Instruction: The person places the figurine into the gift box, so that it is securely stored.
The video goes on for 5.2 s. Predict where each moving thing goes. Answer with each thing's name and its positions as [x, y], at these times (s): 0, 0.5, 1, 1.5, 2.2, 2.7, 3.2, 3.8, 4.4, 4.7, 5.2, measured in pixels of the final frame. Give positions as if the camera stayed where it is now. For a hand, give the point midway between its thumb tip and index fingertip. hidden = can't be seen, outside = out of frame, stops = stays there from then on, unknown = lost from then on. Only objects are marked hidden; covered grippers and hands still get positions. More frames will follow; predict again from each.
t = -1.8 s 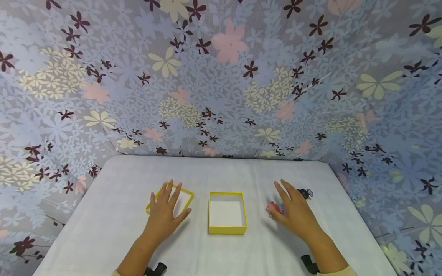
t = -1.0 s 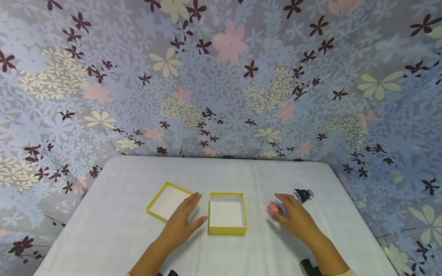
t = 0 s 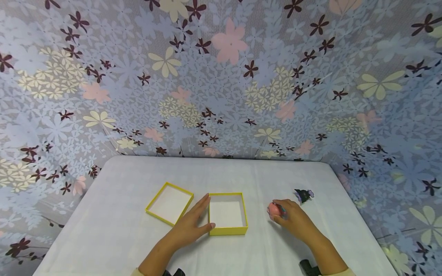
pink figurine: [275, 210] [275, 210] [275, 209] [273, 206] [271, 203] [270, 203] [268, 202] [265, 203] [258, 203] [255, 202] [250, 205]
right hand: [277, 208] [277, 209] [277, 208] [277, 203] [274, 199] [270, 202] [269, 201] [266, 203] [261, 202] [258, 201] [254, 204]

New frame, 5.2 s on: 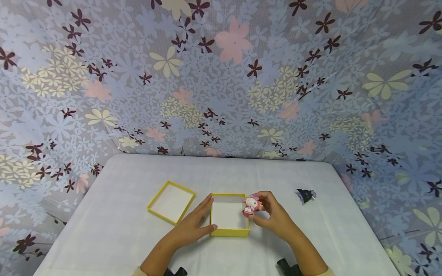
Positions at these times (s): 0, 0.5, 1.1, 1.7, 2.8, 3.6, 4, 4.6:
pink figurine: [251, 205] [243, 204] [233, 205] [226, 210] [221, 216] stops
right hand: [256, 204] [246, 203] [237, 205] [230, 209] [227, 215] [227, 217] [225, 213] [228, 206]

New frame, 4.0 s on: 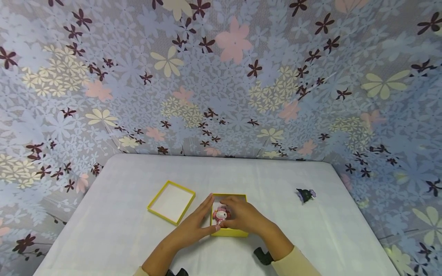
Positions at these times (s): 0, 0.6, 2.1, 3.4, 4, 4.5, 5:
right hand: [225, 212] [228, 205] [266, 189] [297, 182] [304, 184] [304, 186] [305, 190]

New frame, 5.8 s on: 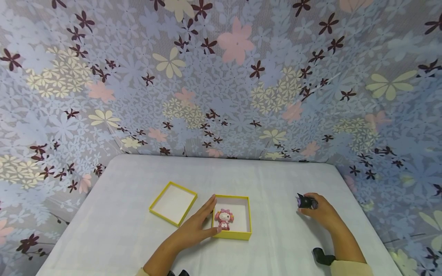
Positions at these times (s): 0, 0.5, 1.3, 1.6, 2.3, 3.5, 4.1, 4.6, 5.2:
black and purple figurine: [306, 202] [306, 203] [299, 200] [295, 196] [290, 196] [276, 199] [268, 201] [259, 205] [248, 208]
right hand: [306, 200] [306, 200] [298, 196] [299, 192] [292, 192] [282, 191] [269, 200] [260, 205] [250, 209]

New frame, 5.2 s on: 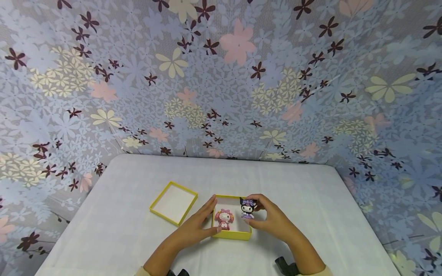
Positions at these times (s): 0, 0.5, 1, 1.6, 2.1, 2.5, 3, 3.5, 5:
black and purple figurine: [248, 208] [242, 211] [240, 214] stops
right hand: [250, 208] [245, 212] [243, 215] [241, 216] [242, 219] [241, 218] [244, 212] [249, 212] unknown

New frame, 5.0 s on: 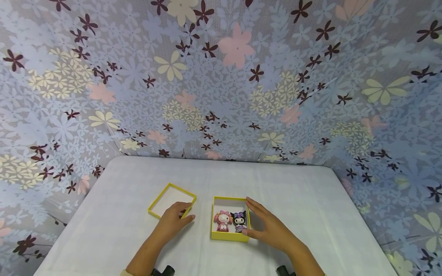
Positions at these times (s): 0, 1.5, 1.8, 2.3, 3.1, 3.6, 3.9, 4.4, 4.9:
yellow box lid: [172, 204] [191, 196] [191, 192] [196, 189] [210, 202] [217, 205] [219, 207] [226, 208] [227, 210]
left hand: [200, 209] [194, 191] [191, 187] [188, 183] [201, 192] [207, 198] [210, 198] [217, 204] [218, 206]

